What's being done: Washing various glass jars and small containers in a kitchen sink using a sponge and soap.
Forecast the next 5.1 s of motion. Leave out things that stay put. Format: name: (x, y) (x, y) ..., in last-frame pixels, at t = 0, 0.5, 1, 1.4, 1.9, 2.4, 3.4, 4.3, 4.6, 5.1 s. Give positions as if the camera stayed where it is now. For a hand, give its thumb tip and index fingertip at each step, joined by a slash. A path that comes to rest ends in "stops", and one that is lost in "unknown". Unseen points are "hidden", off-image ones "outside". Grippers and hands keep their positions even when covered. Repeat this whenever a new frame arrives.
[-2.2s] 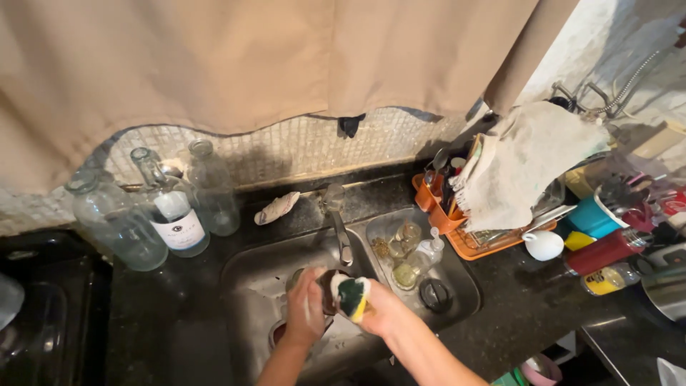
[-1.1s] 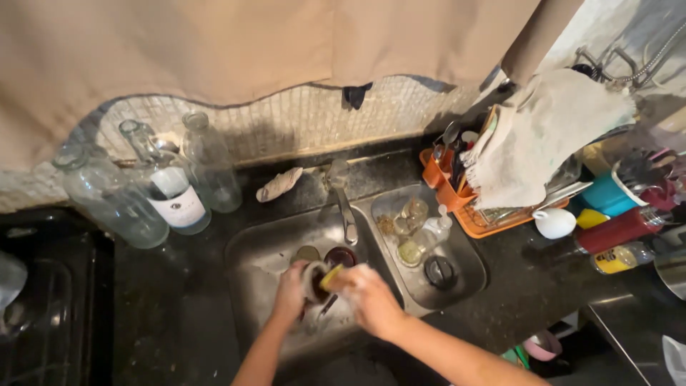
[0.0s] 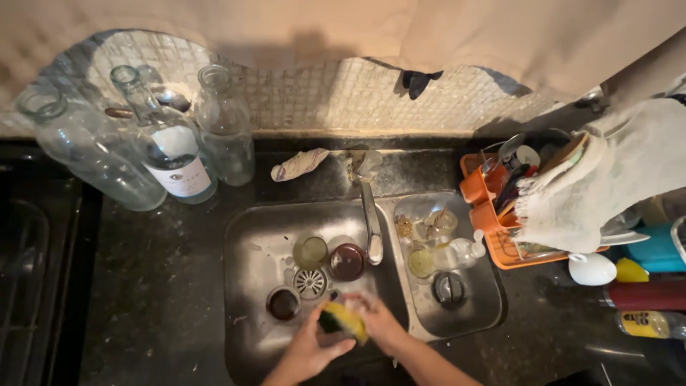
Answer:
reddish-brown ceramic bowl: (346, 262) (348, 261) (332, 245) (344, 269) (342, 320) (356, 302) (351, 318) (331, 304) (334, 312) (318, 313)
yellow and green sponge: (342, 322) (329, 341) (332, 346) (328, 319) (365, 315) (402, 311) (363, 325) (396, 294) (362, 305) (362, 305)
left hand: (347, 342)/(325, 297) (319, 356)/(316, 331) (319, 360)/(318, 332) (311, 337)/(321, 316) (315, 292)/(343, 296) (362, 291)/(353, 272) (351, 283)/(367, 293) (319, 277)/(342, 275) (317, 283)/(339, 286) (300, 287)/(331, 284)
right hand: (352, 305)/(347, 295) (341, 284)/(363, 246) (328, 229)/(335, 227) (338, 304)/(349, 243) (368, 355)/(366, 303) (418, 320)/(412, 301) (363, 347)/(357, 340) (400, 299)/(399, 289) (417, 290)/(401, 271) (452, 253)/(438, 244)

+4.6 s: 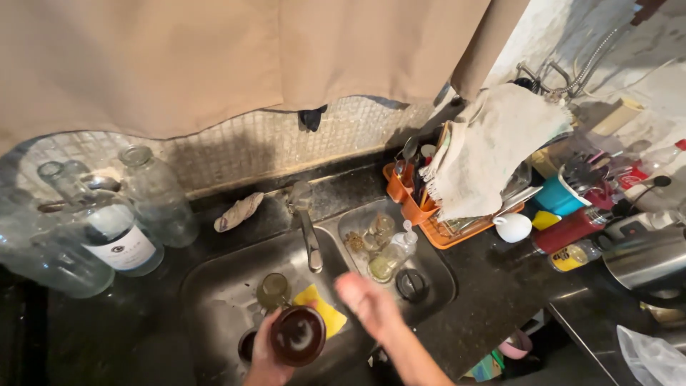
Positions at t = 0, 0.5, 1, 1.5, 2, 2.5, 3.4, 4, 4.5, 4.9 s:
reddish-brown ceramic bowl: (298, 335) (280, 338) (285, 352) (290, 352) (288, 353) (287, 348) (281, 345) (260, 244) (306, 180) (292, 203)
yellow and green sponge: (320, 311) (320, 311) (320, 311) (320, 311) (320, 311) (320, 311) (339, 315) (324, 301) (317, 283) (311, 296)
clear plastic dish soap bottle: (392, 255) (380, 258) (368, 255) (377, 250) (397, 255) (398, 249) (395, 259) stops
left hand: (276, 312)/(297, 310) (257, 318)/(286, 307) (259, 328)/(288, 319) (263, 328)/(290, 326) (264, 325)/(301, 313) (265, 321)/(299, 310) (253, 325)/(274, 321) (234, 236)/(258, 226) (290, 158)/(305, 166) (272, 181)/(292, 189)
right hand: (364, 288)/(348, 278) (389, 250)/(377, 246) (327, 310)/(344, 266) (349, 290)/(359, 258) (410, 243)/(385, 245) (410, 244)/(386, 237) (331, 317)/(326, 315) (324, 277)/(314, 292) (319, 268)/(306, 270) (302, 274)/(303, 290)

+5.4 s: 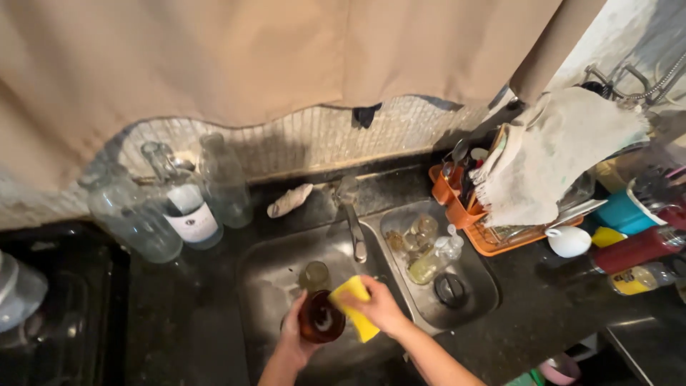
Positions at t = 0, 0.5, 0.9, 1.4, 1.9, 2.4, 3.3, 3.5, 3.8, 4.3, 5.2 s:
reddish-brown ceramic bowl: (320, 316) (341, 318) (338, 296) (341, 304) (344, 303) (345, 299) (337, 291) (341, 299) (344, 315) (354, 319) (353, 300)
yellow and green sponge: (356, 307) (348, 313) (363, 300) (343, 296) (351, 296) (347, 309) (364, 305) (347, 315) (351, 301) (359, 308) (376, 313)
left hand: (302, 293)/(322, 296) (334, 290)/(349, 303) (349, 295)/(335, 271) (332, 278)/(349, 289) (334, 277)/(346, 279) (330, 276)/(344, 276) (344, 286)/(341, 268) (334, 279)/(345, 278) (333, 280)/(353, 297) (349, 285)/(367, 310) (352, 302)/(337, 276)
right hand: (345, 297)/(348, 288) (353, 323)/(344, 317) (362, 290)/(358, 289) (351, 314)/(340, 307) (358, 302)/(352, 300) (361, 314)/(350, 310) (362, 293)/(353, 289) (357, 329)/(346, 323) (364, 309)/(349, 285) (359, 303)/(360, 295) (381, 303)/(365, 304)

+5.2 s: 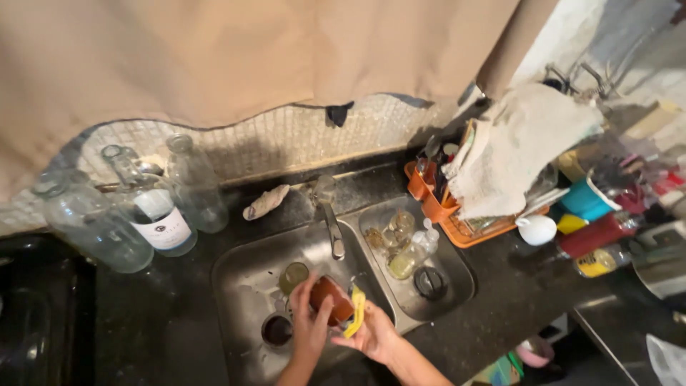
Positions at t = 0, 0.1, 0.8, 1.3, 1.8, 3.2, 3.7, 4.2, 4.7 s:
reddish-brown ceramic bowl: (331, 300) (338, 308) (320, 303) (332, 318) (330, 321) (326, 314) (334, 309) (331, 308) (329, 303)
yellow and green sponge: (355, 312) (364, 306) (340, 315) (359, 305) (354, 305) (337, 284) (361, 320) (347, 307) (340, 307)
left hand: (330, 302)/(315, 277) (342, 317)/(326, 281) (335, 309)/(315, 294) (326, 317)/(328, 297) (325, 315)/(329, 300) (321, 313)/(330, 306) (355, 334)/(322, 280) (333, 344)/(339, 294) (334, 327)/(329, 275)
right hand: (359, 302)/(344, 303) (366, 295)/(353, 297) (347, 285)/(337, 281) (342, 285)/(330, 289) (344, 280)/(334, 280) (337, 293)/(330, 280) (351, 305)/(341, 302) (360, 319)/(351, 305) (346, 313)/(338, 312)

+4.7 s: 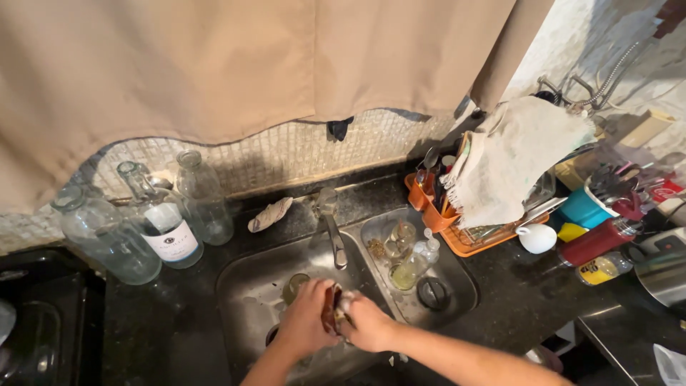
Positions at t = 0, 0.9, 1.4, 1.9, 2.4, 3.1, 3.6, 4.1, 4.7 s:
reddish-brown ceramic bowl: (332, 310) (315, 318) (326, 303) (328, 294) (338, 293) (322, 283) (329, 290) (336, 292) (324, 286)
yellow and green sponge: (343, 313) (410, 298) stops
left hand: (338, 334)/(332, 283) (332, 333)/(306, 303) (338, 301)/(319, 291) (315, 283)/(332, 284) (325, 280)/(330, 285) (300, 279)/(316, 283) (310, 279)/(330, 274) (312, 282)/(327, 278) (305, 271)/(318, 274)
right hand: (349, 320)/(341, 319) (368, 261)/(370, 253) (319, 193)/(320, 184) (322, 286)/(317, 280) (335, 276)/(344, 280) (329, 290)/(327, 282) (340, 310)/(332, 293) (351, 271)/(346, 268) (324, 312)/(329, 271)

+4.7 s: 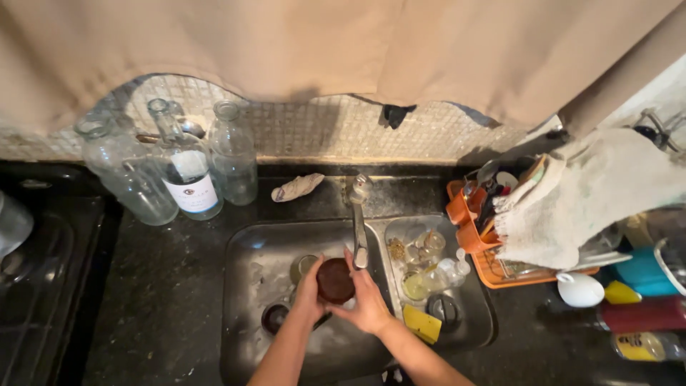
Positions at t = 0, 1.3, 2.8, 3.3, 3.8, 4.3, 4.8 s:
reddish-brown ceramic bowl: (336, 280) (345, 286) (304, 280) (326, 279) (331, 278) (328, 276) (325, 271)
yellow and green sponge: (421, 324) (421, 324) (332, 276) (337, 268) (341, 260) (349, 275) (338, 269)
left hand: (319, 258)/(331, 264) (332, 266)/(350, 271) (318, 301)/(304, 263) (338, 298)/(322, 264) (342, 301)/(324, 262) (341, 296)/(316, 260) (333, 290)/(313, 261)
right hand: (329, 309)/(345, 268) (351, 287)/(348, 267) (349, 252)/(341, 268) (330, 279)/(328, 260) (354, 274)/(349, 270) (360, 268)/(355, 273) (335, 283)/(337, 280)

